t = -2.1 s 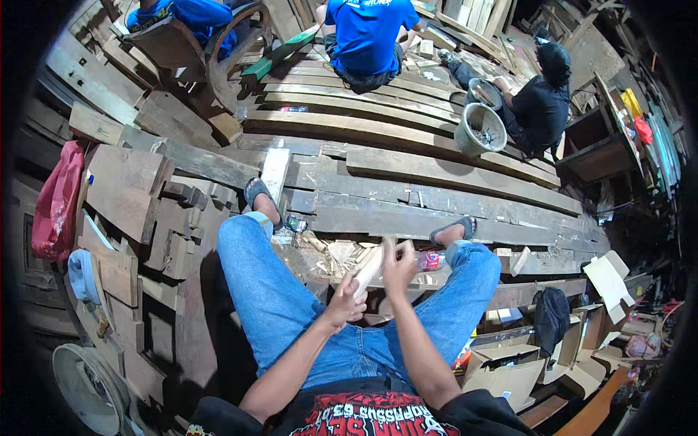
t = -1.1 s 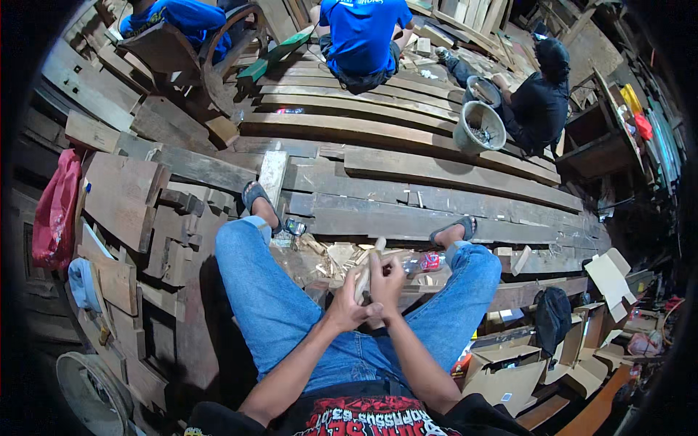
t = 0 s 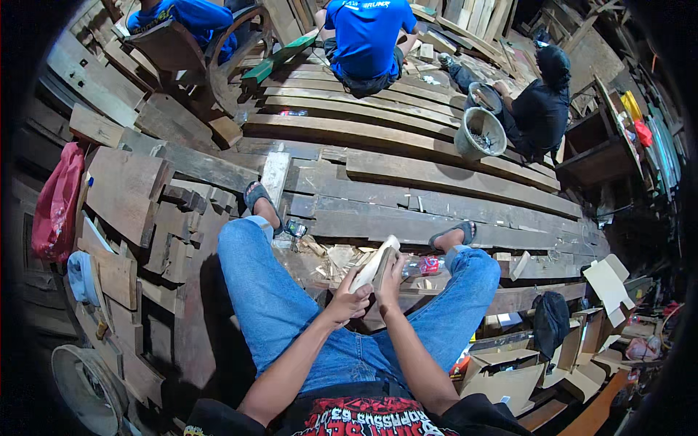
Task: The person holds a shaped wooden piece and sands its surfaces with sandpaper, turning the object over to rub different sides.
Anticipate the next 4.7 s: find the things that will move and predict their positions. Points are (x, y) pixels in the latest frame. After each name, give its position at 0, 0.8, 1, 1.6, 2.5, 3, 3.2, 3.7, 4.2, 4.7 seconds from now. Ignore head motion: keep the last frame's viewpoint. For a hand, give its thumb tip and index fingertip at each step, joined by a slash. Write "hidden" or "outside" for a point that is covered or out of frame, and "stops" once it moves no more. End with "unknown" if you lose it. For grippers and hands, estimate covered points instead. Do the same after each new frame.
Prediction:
shaped pale wooden piece: (369, 270) (378, 272) (371, 273) (388, 273) (367, 272) (369, 271) (374, 269) (377, 270) (369, 271) (370, 273)
left hand: (369, 285)/(368, 270) (385, 298)/(376, 271) (383, 303)/(369, 271) (397, 305)/(385, 275) (375, 299)/(364, 276) (379, 299)/(365, 273) (376, 292)/(369, 275) (376, 290)/(370, 277) (372, 290)/(365, 277) (371, 288)/(367, 276)
right hand: (393, 252)/(393, 250) (377, 266)/(383, 256) (378, 263)/(383, 254) (392, 266)/(391, 257) (365, 260)/(373, 247) (366, 268)/(373, 252) (378, 258)/(382, 246) (371, 266)/(393, 251) (362, 275)/(380, 255) (361, 279)/(382, 259)

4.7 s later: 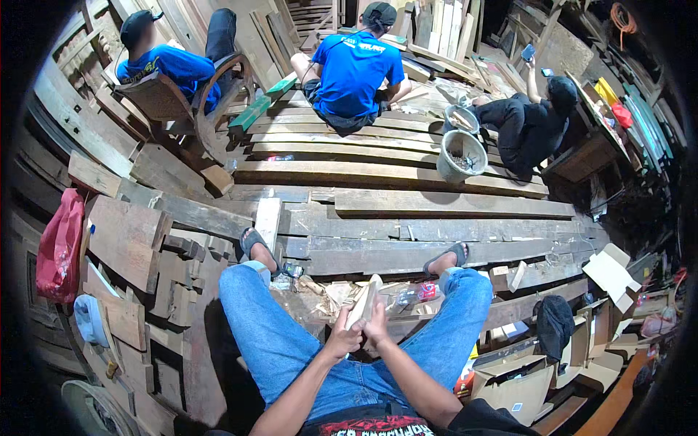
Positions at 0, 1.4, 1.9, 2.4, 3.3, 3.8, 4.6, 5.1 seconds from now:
shaped pale wooden piece: (361, 305) (361, 303) (358, 302) (358, 302) (347, 304) (358, 296) (348, 297) (345, 296)
folded sandpaper strip: (371, 302) (373, 299) (374, 290) (368, 298) (357, 286) (385, 293) (374, 289) (370, 286)
left hand: (363, 319)/(359, 308) (361, 318)/(358, 306) (358, 315)/(356, 310) (362, 314)/(356, 305) (357, 304)/(355, 300) (358, 304)/(364, 310) (353, 306)/(356, 308) (340, 299)/(352, 312)
right hand: (355, 312)/(373, 290) (362, 309)/(368, 301) (358, 303)/(365, 292) (358, 308)/(366, 304) (362, 300)/(365, 297) (377, 303)/(376, 299) (376, 292)/(376, 290) (381, 289)/(377, 295)

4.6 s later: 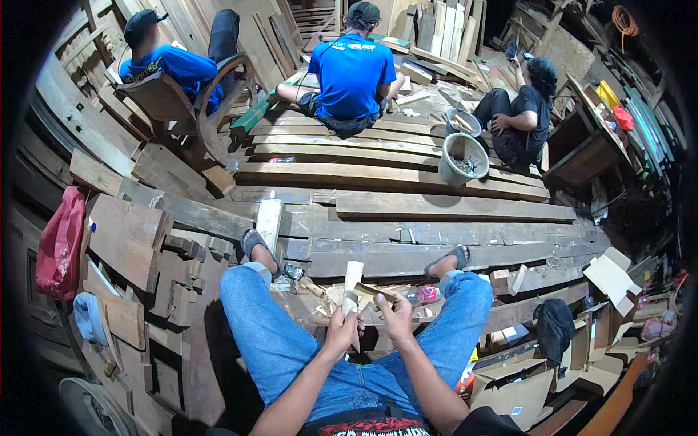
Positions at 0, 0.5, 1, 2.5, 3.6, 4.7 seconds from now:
folded sandpaper strip: (376, 292) (373, 289) (365, 294) (367, 293) (355, 302) (370, 299)
left hand: (355, 309)/(358, 311) (343, 301)/(354, 315) (347, 308)/(349, 302) (347, 304)/(350, 308) (338, 301)/(352, 311) (354, 307)/(357, 316)
right hand: (378, 295)/(378, 292) (383, 292)/(379, 298) (374, 296)/(374, 296) (370, 300)/(375, 299) (360, 310)/(363, 305) (366, 307)/(372, 304)

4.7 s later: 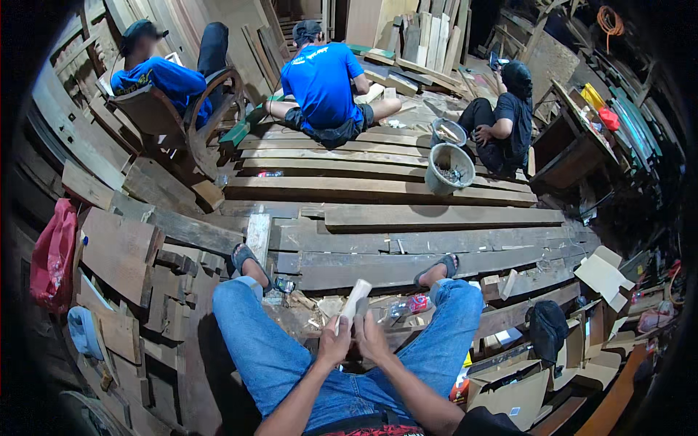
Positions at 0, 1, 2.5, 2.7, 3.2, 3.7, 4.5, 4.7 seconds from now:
folded sandpaper strip: (361, 308) (364, 300) (369, 298) (355, 315) (372, 297) (361, 306) (358, 316) (382, 294)
left hand: (345, 316)/(349, 326) (330, 312)/(353, 326) (332, 312)/(355, 317) (332, 312)/(353, 323) (340, 316)/(355, 323) stops
right hand: (357, 316)/(363, 313) (359, 309)/(363, 309) (363, 308)/(366, 305) (354, 323)/(357, 319) (368, 304)/(371, 305) (359, 313)/(364, 310) (357, 322)/(363, 321) (373, 301)/(376, 303)

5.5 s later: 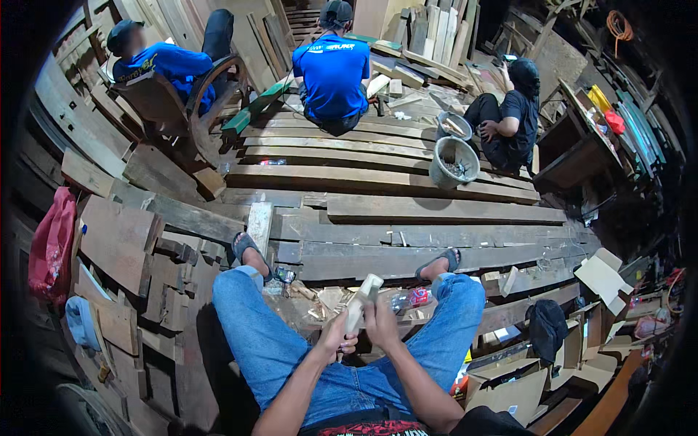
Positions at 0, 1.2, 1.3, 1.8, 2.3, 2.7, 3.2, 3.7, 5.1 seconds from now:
folded sandpaper strip: (371, 298) (389, 285) (384, 290) (384, 286) (359, 303) (370, 287) (356, 300) (370, 291) (366, 285)
left hand: (344, 309)/(358, 322) (349, 313)/(361, 311) (347, 313)/(359, 313) (348, 313)/(357, 308) (343, 312)/(351, 311) (344, 313)/(352, 308) (341, 314)/(347, 306) (346, 313)/(350, 305) (346, 317)/(356, 316)
right hand: (370, 301)/(372, 299) (381, 291)/(384, 293) (375, 298)/(378, 300) (380, 290)/(381, 289) (356, 312)/(361, 310) (366, 295)/(370, 296) (355, 311)/(360, 311) (367, 300)/(368, 298) (368, 295)/(371, 295)

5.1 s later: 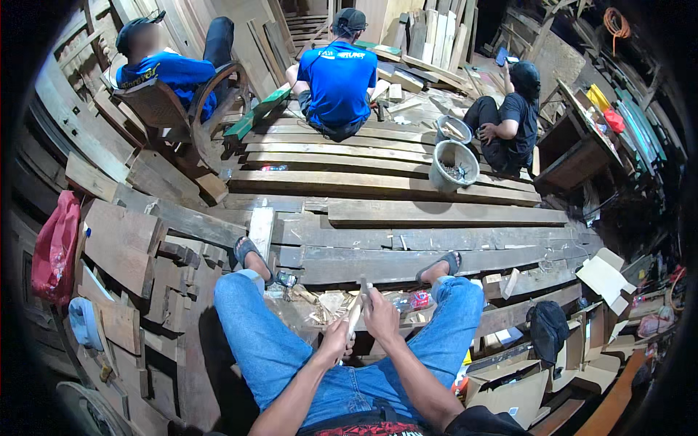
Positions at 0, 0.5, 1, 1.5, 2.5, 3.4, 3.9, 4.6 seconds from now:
folded sandpaper strip: (365, 289) (351, 296) (348, 297) (367, 294) (371, 295) (365, 296) (362, 300) (371, 295)
right hand: (367, 299)/(370, 299) (355, 307)/(358, 302) (352, 309)/(356, 307) (366, 293)/(370, 293) (365, 298)/(371, 299) (364, 300)/(370, 299) (361, 306)/(366, 304) (370, 294)/(374, 295)

